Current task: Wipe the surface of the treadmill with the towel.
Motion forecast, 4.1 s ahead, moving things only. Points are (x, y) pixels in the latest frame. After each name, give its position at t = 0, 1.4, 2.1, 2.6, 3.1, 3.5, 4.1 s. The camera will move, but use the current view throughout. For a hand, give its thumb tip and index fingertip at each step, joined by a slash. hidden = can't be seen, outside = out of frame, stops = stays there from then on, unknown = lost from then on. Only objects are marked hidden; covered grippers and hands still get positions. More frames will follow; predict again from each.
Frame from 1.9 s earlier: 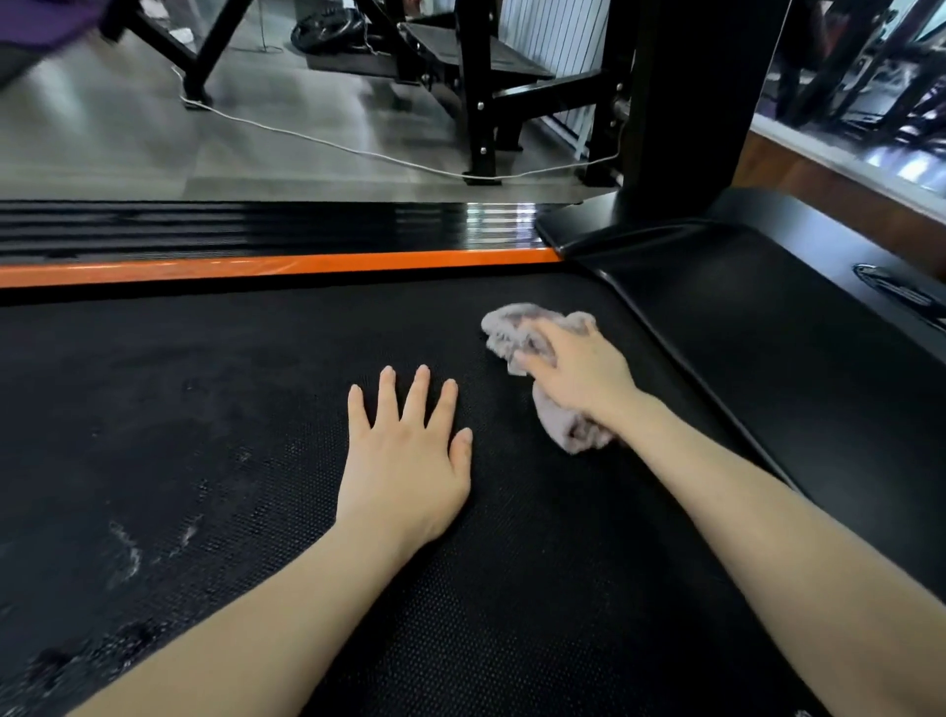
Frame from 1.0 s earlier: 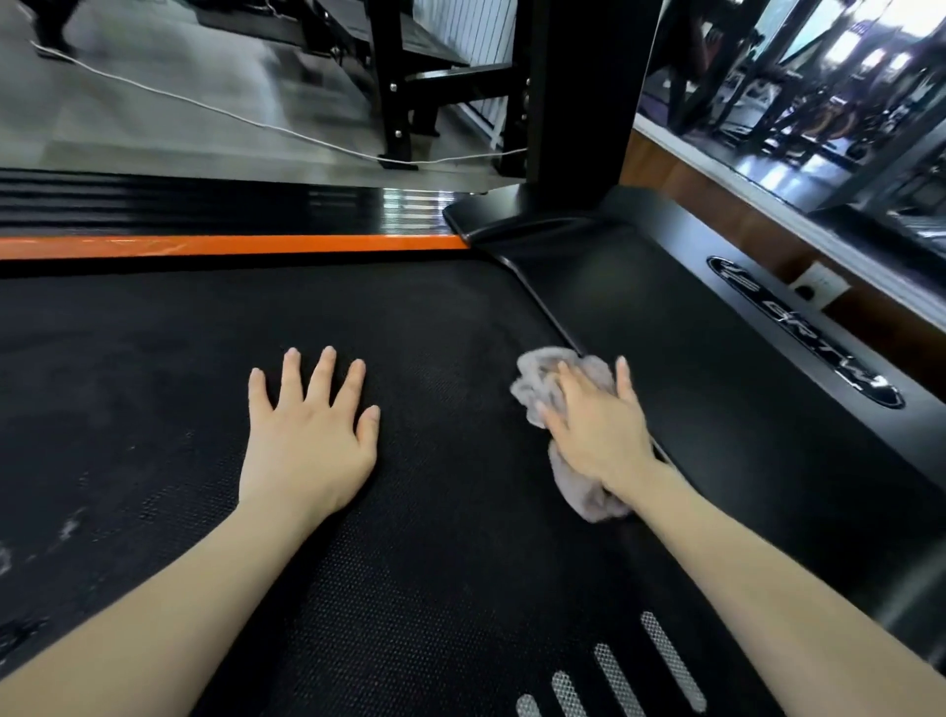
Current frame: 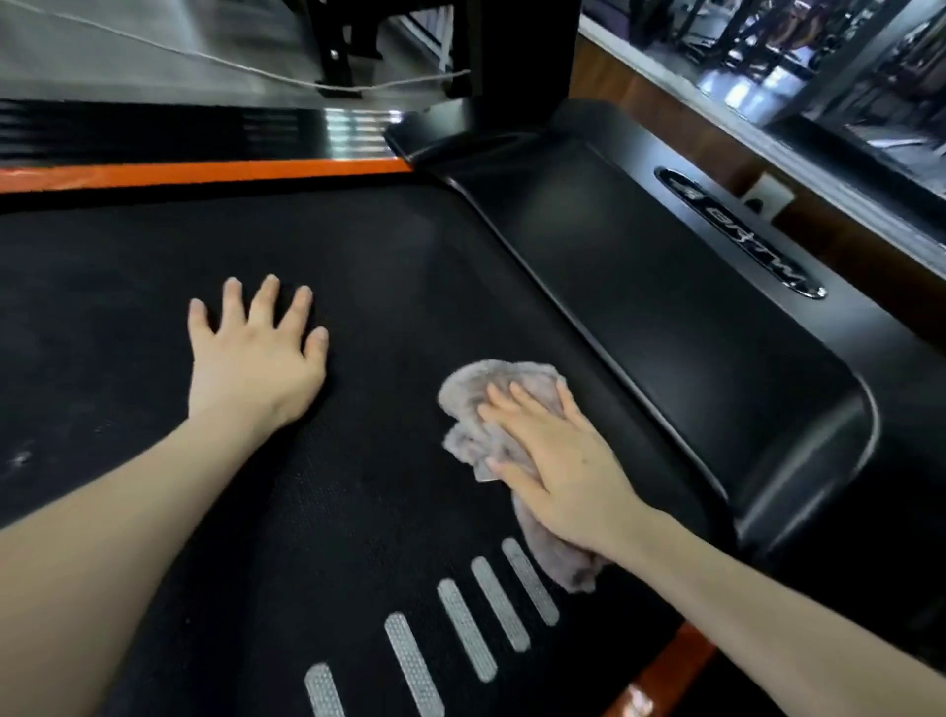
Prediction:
gray towel: (514, 451) (638, 472) (304, 497) (383, 534) (411, 517) (322, 412) (168, 394)
left hand: (318, 327)/(300, 285) (360, 552)/(373, 493) outside outside outside outside outside
right hand: (493, 453)/(480, 402) (611, 449)/(614, 420) (256, 480)/(301, 427) (324, 511)/(362, 453) (360, 485)/(399, 433) (271, 387)/(309, 360) (102, 365)/(135, 326)

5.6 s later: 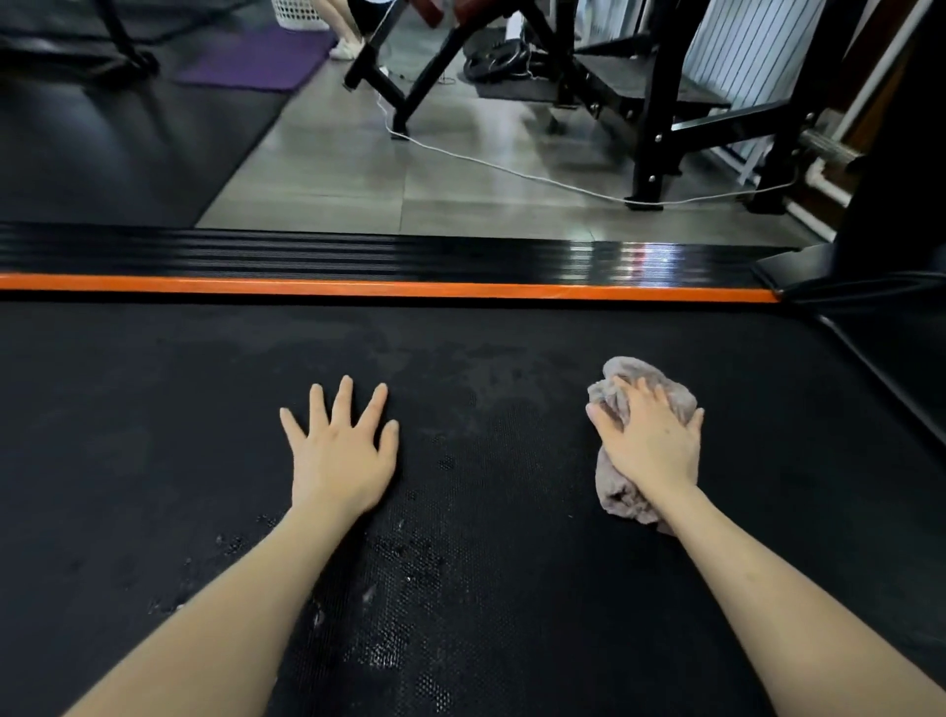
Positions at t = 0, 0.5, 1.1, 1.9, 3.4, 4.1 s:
gray towel: (636, 432) (468, 425) (505, 362) (610, 369) outside outside
left hand: (391, 419)/(378, 381) (387, 419)/(379, 379) (388, 416)/(378, 375) (387, 415)/(378, 375) outside/(514, 665) outside/(505, 666)
right hand: (593, 403)/(617, 376) (438, 413)/(427, 397) (483, 350)/(479, 337) (594, 355)/(586, 357) outside/(663, 672) outside/(807, 693)

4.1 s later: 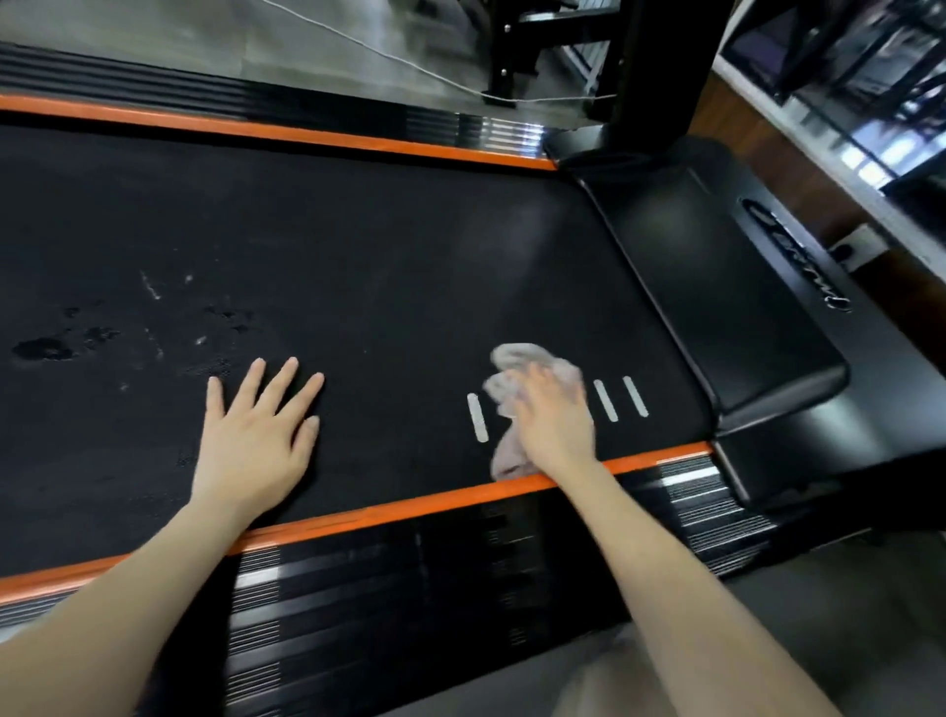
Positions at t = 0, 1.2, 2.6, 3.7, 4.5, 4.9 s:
gray towel: (532, 402) (322, 432) (251, 460) (412, 393) (348, 240) (339, 222)
left hand: (316, 415)/(314, 378) (64, 392)/(44, 354) (60, 397)/(49, 356) (65, 392)/(51, 353) (154, 274)/(142, 240) (139, 271)/(122, 236)
right hand: (516, 396)/(506, 381) (300, 456)/(273, 425) (244, 501)/(223, 477) (395, 391)/(376, 368) (281, 221)/(329, 195) (294, 200)/(307, 188)

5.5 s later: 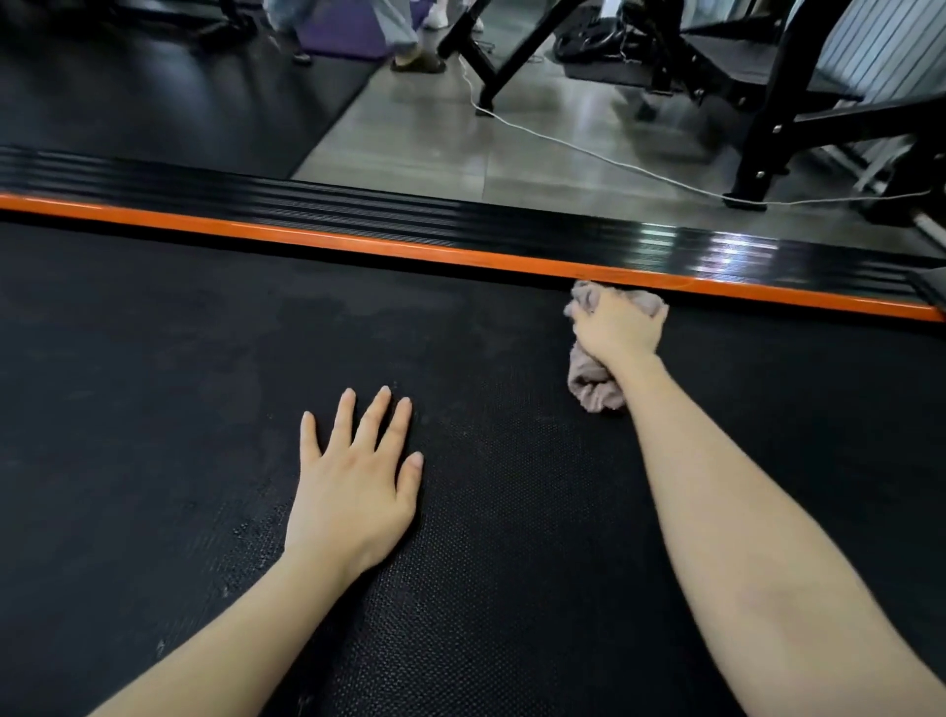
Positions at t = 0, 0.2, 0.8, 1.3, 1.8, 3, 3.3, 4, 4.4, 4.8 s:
gray towel: (606, 340) (498, 332) (764, 590) outside outside outside outside (376, 574) (386, 517) (486, 436)
left hand: (413, 444)/(400, 387) (415, 449)/(405, 389) (412, 445)/(400, 394) (385, 516)/(380, 459) (301, 596)/(301, 525) (103, 544)/(162, 478) (98, 539)/(158, 476) (79, 513)/(112, 452) (158, 421)/(180, 378) (157, 417)/(179, 372)
right hand: (583, 310)/(587, 319) (462, 310)/(466, 312) (709, 525)/(708, 502) (572, 663)/(571, 568) (570, 663)/(571, 568) (359, 701)/(339, 707) outside/(106, 633) (348, 507)/(370, 461) (355, 457)/(376, 434) (464, 389)/(477, 384)

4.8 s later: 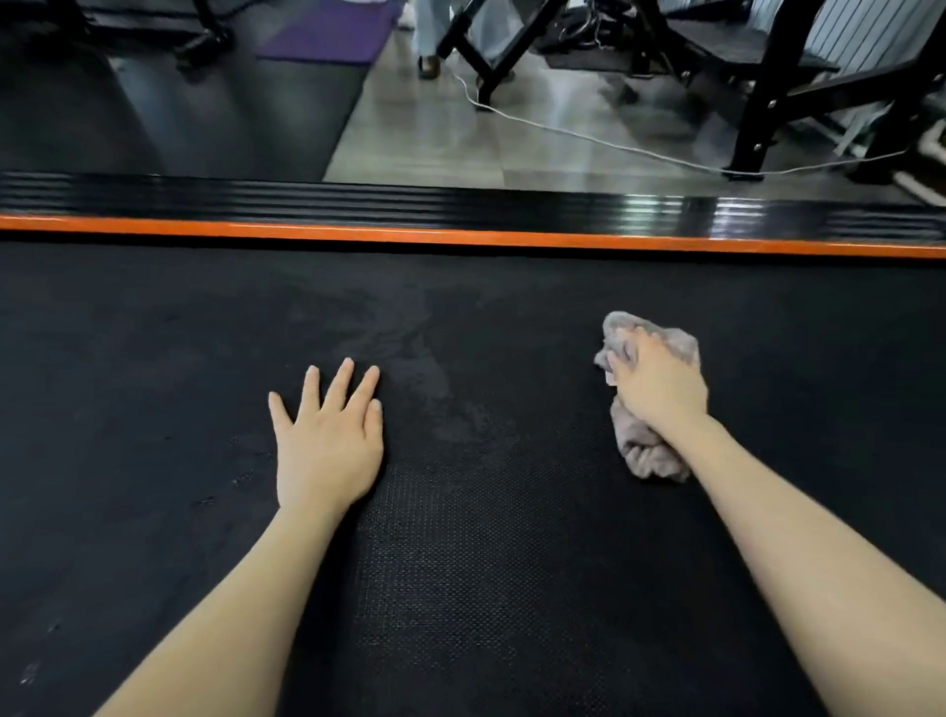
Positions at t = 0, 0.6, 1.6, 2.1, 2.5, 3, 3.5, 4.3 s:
gray towel: (647, 387) (659, 338) (483, 302) (472, 304) (504, 331) (534, 319) (575, 665) (754, 585)
left hand: (372, 400)/(370, 362) (374, 399)/(368, 356) (395, 342)/(377, 305) (397, 343)/(377, 307) (397, 342)/(378, 309) (395, 344)/(379, 312) (362, 399)/(368, 394) (433, 389)/(453, 381)
right hand: (618, 351)/(620, 347) (629, 316)/(627, 319) (472, 274)/(472, 265) (442, 293)/(451, 280) (475, 311)/(483, 294) (503, 301)/(513, 288) (537, 560)/(524, 484) (678, 436)/(649, 412)

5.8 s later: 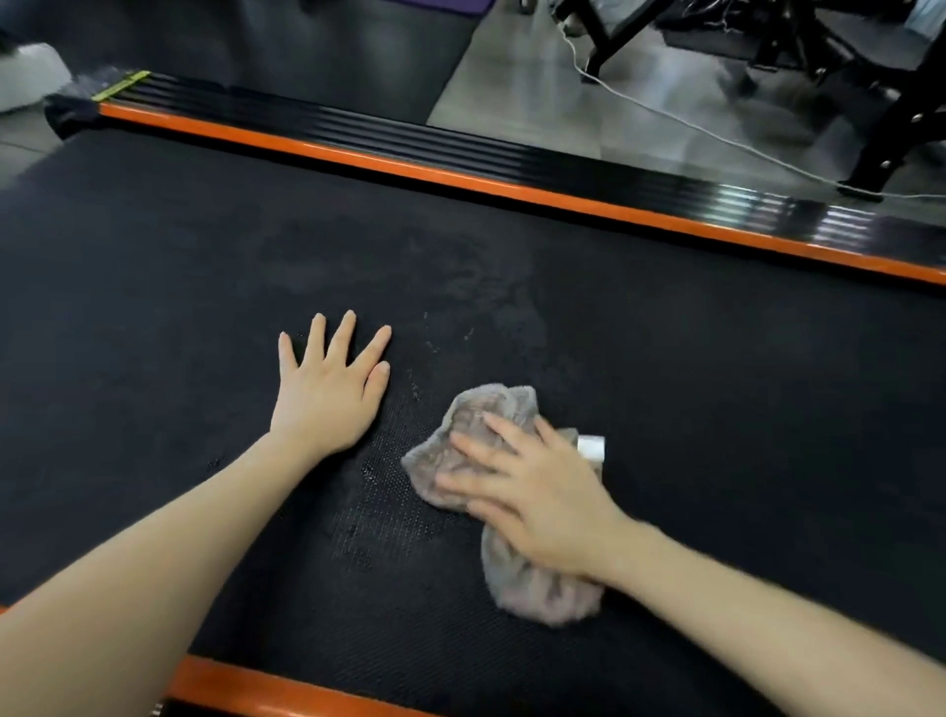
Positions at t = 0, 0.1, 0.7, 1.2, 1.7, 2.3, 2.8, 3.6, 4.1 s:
gray towel: (506, 492) (532, 379) (549, 362) (467, 340) (453, 307) (570, 256) (584, 503) (687, 542) (673, 611)
left hand: (380, 363)/(382, 322) (383, 360)/(386, 321) (392, 301)/(389, 269) (395, 297)/(395, 265) (389, 292)/(391, 265) (388, 293)/(391, 263) (385, 298)/(388, 271) (368, 379)/(370, 365) (335, 396)/(345, 362)
right hand: (471, 500)/(442, 483) (503, 366)/(479, 353) (521, 342)/(509, 320) (447, 332)/(438, 317) (438, 296)/(433, 285) (566, 241)/(566, 226) (564, 494)/(538, 463) (642, 494)/(623, 454) (616, 548)/(593, 498)

